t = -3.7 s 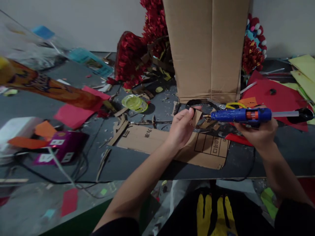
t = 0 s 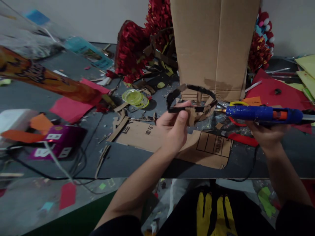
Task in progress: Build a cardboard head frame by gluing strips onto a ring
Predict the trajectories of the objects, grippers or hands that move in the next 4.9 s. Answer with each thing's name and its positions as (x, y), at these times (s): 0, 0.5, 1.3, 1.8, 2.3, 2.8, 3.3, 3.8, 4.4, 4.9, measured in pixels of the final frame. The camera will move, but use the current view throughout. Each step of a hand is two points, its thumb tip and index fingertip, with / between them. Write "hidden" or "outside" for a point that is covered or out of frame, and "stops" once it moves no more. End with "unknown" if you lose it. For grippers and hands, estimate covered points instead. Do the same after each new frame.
black-taped cardboard ring frame: hidden (195, 105) (195, 104) (194, 94) (196, 95) (195, 95) (195, 95) (196, 96) (195, 95) (192, 92)
blue hot glue gun: (263, 114) (267, 109) (267, 109) (267, 113) (263, 119) (263, 118) (264, 118) (264, 118) (265, 118) (255, 116)

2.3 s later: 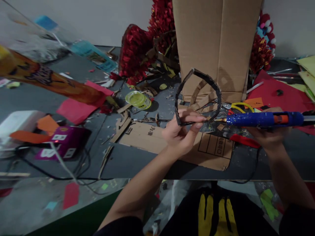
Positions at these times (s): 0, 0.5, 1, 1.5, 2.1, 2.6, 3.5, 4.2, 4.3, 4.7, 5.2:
black-taped cardboard ring frame: (198, 97) (197, 97) (197, 96) (198, 97) (197, 96) (194, 94) (208, 98) (206, 111) (204, 113) (201, 116) (200, 118)
blue hot glue gun: (265, 120) (265, 120) (266, 119) (266, 119) (267, 120) (257, 117) (266, 87) (260, 88) stops
left hand: (202, 125)/(202, 120) (201, 125)/(203, 121) (203, 126)/(203, 121) (202, 126)/(205, 122) (202, 125)/(204, 122) (197, 119)/(199, 116) (208, 122)/(210, 116) (202, 126)/(206, 124) (200, 128)/(203, 126) (197, 133)/(202, 129) (195, 134)/(201, 129)
right hand: (242, 124)/(257, 118) (243, 123)/(258, 118) (243, 124)/(258, 118) (244, 123)/(258, 119) (245, 124)/(259, 119) (242, 121)/(258, 115) (260, 100)/(266, 92) (257, 100)/(262, 95) (257, 100)/(261, 95) stops

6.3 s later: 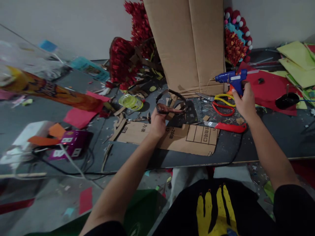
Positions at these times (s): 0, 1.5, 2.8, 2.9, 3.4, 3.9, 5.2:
blue hot glue gun: (233, 79) (221, 87) (224, 87) (224, 88) (226, 87) (226, 86) (221, 89)
right hand: (233, 91)/(236, 83) (214, 102)/(219, 101) (215, 102)/(221, 100) (215, 102)/(220, 100) (218, 100)/(222, 99) (218, 99)/(221, 99) (211, 103)/(216, 103)

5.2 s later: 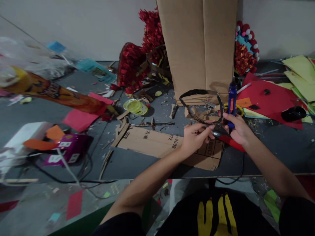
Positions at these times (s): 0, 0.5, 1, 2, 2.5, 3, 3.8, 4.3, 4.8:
black-taped cardboard ring frame: (203, 110) (203, 108) (205, 106) (202, 106) (192, 104) (189, 106) (182, 93) (190, 92) (189, 92)
blue hot glue gun: (232, 102) (231, 102) (232, 101) (235, 96) (269, 89) (263, 95) (259, 95) stops
scissors with yellow and red handles: (236, 110) (236, 110) (236, 110) (236, 110) (236, 110) (236, 110) (243, 97) (234, 115) (230, 115)
left hand: (215, 126)/(214, 131) (213, 125)/(211, 132) (203, 118)/(203, 118) (210, 124)/(208, 122) (206, 126)/(210, 123) (206, 127)/(207, 126) (189, 111)/(187, 109) (198, 122)/(193, 127) (197, 122)/(197, 122)
right hand: (221, 114)/(224, 114) (220, 116)/(224, 114) (221, 113)/(225, 111) (227, 110)/(230, 108) (264, 94)/(267, 95) (260, 101)/(269, 98) (237, 105)/(244, 96) (237, 119)/(240, 112) (236, 119)/(238, 112)

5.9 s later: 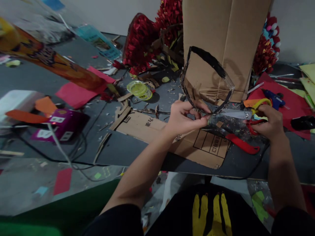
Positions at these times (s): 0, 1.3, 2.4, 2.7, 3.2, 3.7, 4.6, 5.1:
black-taped cardboard ring frame: (207, 81) (210, 84) (196, 73) (200, 79) (199, 78) (199, 77) (214, 86) (214, 88)
scissors with yellow and red handles: (250, 115) (248, 117) (240, 114) (243, 112) (241, 111) (251, 104) (251, 116) (249, 117)
left hand: (208, 116)/(203, 122) (216, 118)/(209, 117) (210, 101)/(205, 97) (209, 100)/(201, 100) (214, 107)/(203, 97) (211, 103)/(202, 96) (219, 121)/(212, 119) (218, 121)/(212, 118)
right hand: (245, 120)/(251, 114) (246, 118)/(250, 116) (237, 118)/(241, 113) (244, 115)/(246, 110) (243, 115)/(246, 111) (247, 111)/(254, 105) (247, 117)/(253, 114) (246, 121)/(252, 116)

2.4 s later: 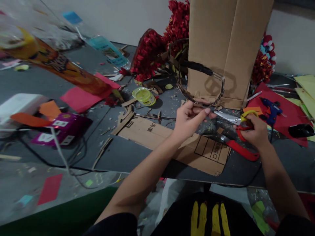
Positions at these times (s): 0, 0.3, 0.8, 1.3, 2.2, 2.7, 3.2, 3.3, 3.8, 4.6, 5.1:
black-taped cardboard ring frame: (200, 84) (203, 89) (202, 88) (202, 87) (217, 96) (216, 97) (216, 98) (216, 97) (214, 95) (214, 93) (219, 106)
scissors with yellow and red handles: (241, 121) (243, 119) (241, 119) (249, 113) (249, 124) (248, 125) (247, 125) (247, 124) (246, 123) (255, 112) (250, 121)
left hand: (212, 109)/(208, 105) (212, 109)/(204, 108) (216, 115)/(206, 105) (214, 111)/(204, 104) (221, 129)/(214, 126) (220, 128)/(214, 125) (220, 127)/(213, 124) (220, 127)/(214, 124) (219, 125)/(212, 126) (217, 124)/(210, 121) (210, 116)/(204, 115)
right hand: (237, 125)/(241, 120) (244, 122)/(246, 118) (242, 122)/(245, 118) (246, 118)/(253, 113) (247, 124)/(252, 121) (246, 128)/(251, 123) (245, 127)/(250, 123) (245, 126)/(250, 122) (246, 124)/(251, 123) (249, 118)/(256, 113) (246, 124)/(253, 117)

